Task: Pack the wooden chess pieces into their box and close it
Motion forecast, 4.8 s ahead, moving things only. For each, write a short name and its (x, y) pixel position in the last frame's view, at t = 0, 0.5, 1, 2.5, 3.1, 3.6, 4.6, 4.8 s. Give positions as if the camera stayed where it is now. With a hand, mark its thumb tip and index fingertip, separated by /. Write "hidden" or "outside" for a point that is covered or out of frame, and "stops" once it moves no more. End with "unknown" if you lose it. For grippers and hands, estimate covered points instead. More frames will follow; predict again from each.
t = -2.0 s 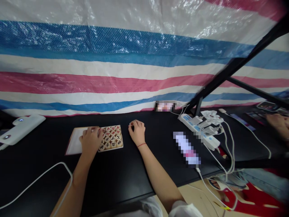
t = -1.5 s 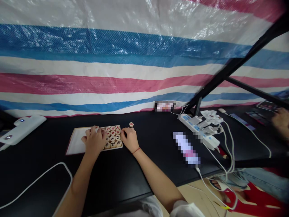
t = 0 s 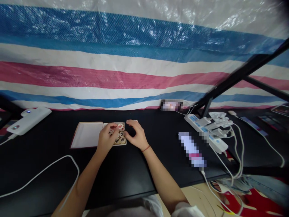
round wooden chess piece: (117, 128) (132, 122) (136, 121) (135, 118) stops
round wooden chess piece: hidden hidden hidden hidden hidden (119, 127) (141, 119) (141, 121)
left hand: (117, 127)/(116, 127) (119, 128)/(119, 126) (114, 127)/(115, 125) (110, 126)/(109, 125) (112, 125)/(111, 127) (119, 125)/(118, 125) (113, 124)/(110, 119) (117, 126)/(113, 122)
right hand: (127, 130)/(125, 124) (133, 125)/(130, 121) (136, 123)/(134, 121) (125, 127)/(123, 127) (125, 127)/(123, 127) (120, 130)/(119, 126) (141, 121)/(141, 120) (139, 121)/(138, 120)

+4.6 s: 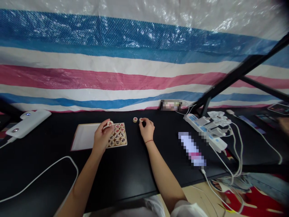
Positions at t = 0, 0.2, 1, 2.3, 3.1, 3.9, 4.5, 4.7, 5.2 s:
round wooden chess piece: (110, 123) (113, 125) (142, 120) (140, 120) stops
round wooden chess piece: hidden hidden hidden hidden hidden (125, 126) (146, 120) (146, 120) hidden
round wooden chess piece: hidden hidden hidden hidden hidden (118, 125) (117, 123) (122, 128) (146, 119)
left hand: (114, 125)/(110, 120) (117, 128)/(114, 123) (118, 131)/(117, 123) (112, 126)/(112, 125) (115, 126)/(115, 126) (119, 125)/(116, 122) (118, 127)/(116, 121) (121, 131)/(122, 126) (123, 131)/(123, 124)
right hand: (142, 122)/(141, 120) (139, 122)/(138, 121) (142, 122)/(142, 120) (129, 126)/(129, 122) (122, 129)/(122, 127) (127, 128)/(125, 123) (144, 122)/(143, 120) (127, 130)/(127, 126) (145, 120)/(145, 119)

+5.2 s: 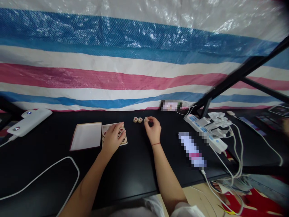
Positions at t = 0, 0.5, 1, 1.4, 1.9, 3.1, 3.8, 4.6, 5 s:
left hand: (123, 130)/(124, 123) (122, 129)/(123, 125) (120, 128)/(121, 125) (113, 126)/(113, 127) (121, 125)/(120, 126) (116, 128)/(116, 125) (114, 128)/(113, 123) (112, 127)/(111, 122) (102, 128)/(102, 127)
right hand: (145, 120)/(146, 119) (146, 123)/(145, 120) (145, 122)/(145, 119) (132, 125)/(131, 123) (125, 128)/(123, 127) (127, 131)/(126, 125) (140, 126)/(139, 125) (137, 126)/(136, 123) (124, 130)/(121, 130)

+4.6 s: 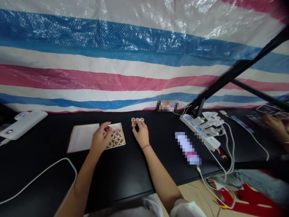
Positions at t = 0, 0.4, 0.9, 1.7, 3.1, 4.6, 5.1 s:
round wooden chess piece: hidden hidden hidden hidden (109, 127) (140, 123) (138, 125)
left hand: (110, 128)/(109, 123) (100, 129)/(100, 128) (103, 132)/(103, 133) (104, 134)/(104, 134) (113, 130)/(109, 124) (119, 145)/(118, 131) (117, 144)/(117, 130)
right hand: (135, 126)/(134, 123) (122, 131)/(119, 131) (124, 132)/(120, 129) (123, 135)/(121, 131) (140, 127)/(140, 126) (140, 125)/(140, 123) (138, 127)/(139, 125)

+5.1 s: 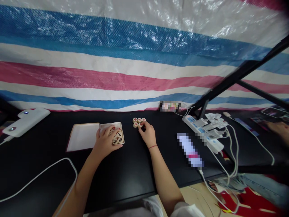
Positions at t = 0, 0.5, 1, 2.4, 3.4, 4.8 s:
round wooden chess piece: hidden hidden hidden (123, 133) (148, 121) (148, 120)
left hand: (119, 144)/(119, 130) (110, 130)/(109, 123) (110, 131)/(109, 131) (121, 135)/(122, 131) (114, 130)/(115, 126) (119, 127)/(119, 125)
right hand: (140, 127)/(141, 125) (132, 129)/(131, 124) (123, 133)/(120, 129) (123, 136)/(123, 131) (148, 122)/(148, 119) (132, 128)/(132, 124)

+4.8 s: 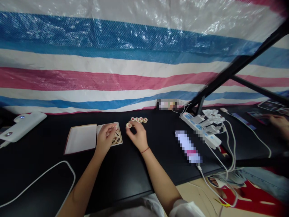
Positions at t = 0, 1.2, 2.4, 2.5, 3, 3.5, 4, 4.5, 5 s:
round wooden chess piece: (129, 125) (142, 125) hidden hidden hidden hidden hidden hidden hidden
round wooden chess piece: (115, 128) (128, 128) (142, 124) stops
round wooden chess piece: hidden hidden hidden hidden (120, 130) (148, 123) (148, 126) (148, 126) hidden
round wooden chess piece: hidden hidden hidden hidden hidden (113, 127) (121, 131) (133, 124) (148, 125)
left hand: (116, 128)/(116, 125) (122, 131)/(120, 126) (114, 129)/(114, 130) (117, 130)/(115, 131) (120, 129)/(119, 128) (115, 128)/(113, 123) (122, 133)/(121, 128) (125, 135)/(123, 128) (123, 134)/(121, 126)
right hand: (129, 128)/(129, 123) (131, 130)/(128, 127) (127, 130)/(127, 127) (122, 133)/(120, 129) (121, 135)/(120, 128) (147, 125)/(148, 121) (134, 127)/(134, 125) (135, 128)/(134, 124) (148, 128)/(148, 125)

